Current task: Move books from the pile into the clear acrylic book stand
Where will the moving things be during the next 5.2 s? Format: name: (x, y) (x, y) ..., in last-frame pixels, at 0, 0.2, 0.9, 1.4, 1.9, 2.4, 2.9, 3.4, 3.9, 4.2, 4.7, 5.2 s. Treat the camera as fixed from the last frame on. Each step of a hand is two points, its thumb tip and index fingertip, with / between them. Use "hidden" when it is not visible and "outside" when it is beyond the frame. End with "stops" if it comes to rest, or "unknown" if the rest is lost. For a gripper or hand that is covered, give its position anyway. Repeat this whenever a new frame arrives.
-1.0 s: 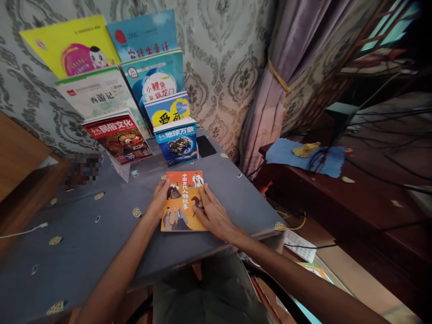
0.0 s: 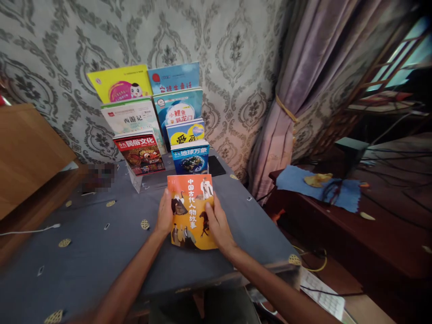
orange illustrated paperback book: (192, 212) (188, 208) (190, 213) (191, 212) (188, 211) (192, 224) stops
left hand: (167, 187)/(179, 187) (168, 191)/(175, 189) (177, 209)/(181, 211) (176, 209)/(182, 209) (166, 195)/(174, 201) (190, 188)/(188, 191) (209, 207)/(209, 201) (221, 232)/(214, 210) (221, 232)/(216, 213) stops
right hand: (207, 202)/(209, 190) (206, 197)/(205, 185) (208, 208)/(204, 205) (208, 207)/(205, 203) (206, 203)/(204, 209) (205, 219)/(201, 218) (210, 225)/(209, 224) (215, 251)/(210, 235) (249, 243)/(243, 234) (251, 231)/(249, 219) (248, 232)/(247, 219) (247, 228)/(246, 216)

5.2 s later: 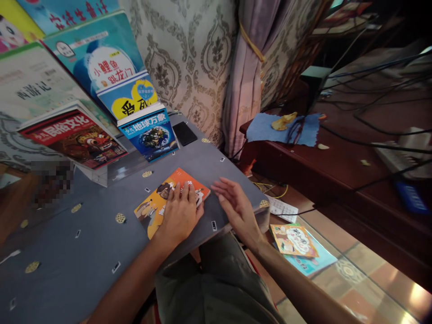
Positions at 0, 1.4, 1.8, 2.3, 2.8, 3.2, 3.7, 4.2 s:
orange illustrated paperback book: (171, 202) (172, 206) (171, 192) stops
left hand: (198, 201)/(192, 186) (164, 209)/(161, 195) (178, 217)/(163, 198) (195, 212)/(187, 193) (193, 210)/(187, 194) (194, 211)/(187, 194) (177, 214)/(175, 198) (164, 212)/(158, 196)
right hand: (219, 194)/(218, 180) (194, 198)/(191, 198) (181, 174)/(183, 177) (187, 182)/(180, 177) (204, 189)/(196, 189) (204, 201)/(196, 202) (201, 202)/(197, 207) (173, 194)/(164, 185)

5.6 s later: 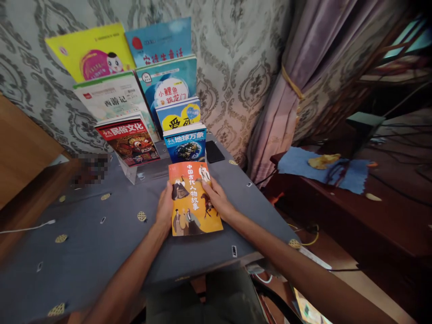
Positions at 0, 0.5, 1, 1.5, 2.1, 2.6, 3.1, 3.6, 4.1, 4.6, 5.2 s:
orange illustrated paperback book: (193, 199) (189, 187) (194, 196) (195, 197) (194, 197) (169, 198) (138, 192) (136, 187) (132, 170) (139, 154) (140, 157)
right hand: (202, 180)/(200, 176) (207, 171)/(202, 171) (209, 198)/(205, 192) (209, 202)/(206, 196) (206, 210)/(203, 204) (180, 205)/(172, 194) (155, 194)/(145, 187) (155, 188)/(145, 179) (152, 167)/(145, 157) (153, 154)/(150, 146) (151, 154)/(147, 149)

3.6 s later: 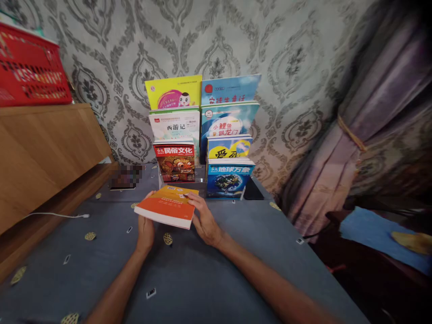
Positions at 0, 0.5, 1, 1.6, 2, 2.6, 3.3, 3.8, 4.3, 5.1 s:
orange illustrated paperback book: (169, 205) (169, 187) (177, 173) (176, 176) (179, 181) (180, 179) (180, 179) (180, 179) (179, 180) (177, 181)
left hand: (150, 206)/(154, 194) (152, 186)/(157, 179) (157, 172)/(162, 175) (155, 173)/(161, 179) (162, 179)/(164, 182) (165, 181)/(164, 180) (164, 182)/(164, 183) (164, 182)/(164, 183) (164, 183)/(163, 183) (153, 191)/(150, 190)
right hand: (192, 213)/(186, 202) (194, 191)/(188, 179) (196, 178)/(193, 169) (192, 177)/(188, 170) (195, 182)/(191, 177) (190, 188)/(196, 173) stops

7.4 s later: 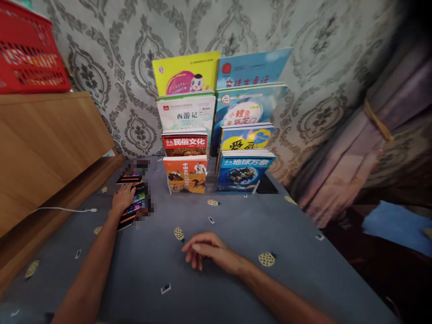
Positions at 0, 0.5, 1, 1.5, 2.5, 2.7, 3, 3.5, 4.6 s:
black book with colorful picture grid: (133, 204) (139, 219) (161, 234) (273, 250) (282, 228) (284, 242) (293, 273) (263, 272) (264, 261)
left hand: (134, 188)/(133, 184) (132, 199)/(133, 197) (148, 216)/(139, 221) (217, 230)/(208, 233) (239, 215)/(243, 214) (237, 217)/(240, 214) (241, 230)/(243, 222) (253, 241)/(260, 233) (221, 227)/(228, 213)
right hand: (190, 246)/(182, 253) (197, 248)/(186, 252) (212, 252)/(208, 259) (273, 222)/(263, 214) (276, 238)/(265, 222) (276, 237)/(265, 222) (281, 261)/(275, 240) (291, 307)/(277, 292) (259, 227)/(250, 221)

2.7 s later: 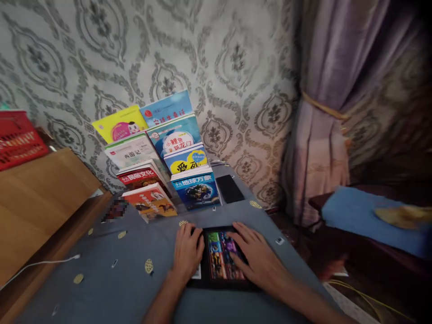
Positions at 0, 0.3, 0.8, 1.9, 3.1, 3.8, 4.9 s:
black book with colorful picture grid: (220, 257) (223, 272) (202, 277) (206, 280) (201, 282) (185, 272) (189, 260)
left hand: (199, 235)/(203, 230) (200, 248)/(205, 239) (212, 259)/(220, 248) (184, 249)/(191, 233) (188, 255)/(194, 247) (199, 275)/(203, 272) (216, 250)/(211, 239)
right hand: (234, 249)/(225, 235) (235, 275)/(232, 253) outside/(223, 313) (219, 241)/(212, 237) (239, 316)/(224, 307) outside (229, 225)/(221, 223)

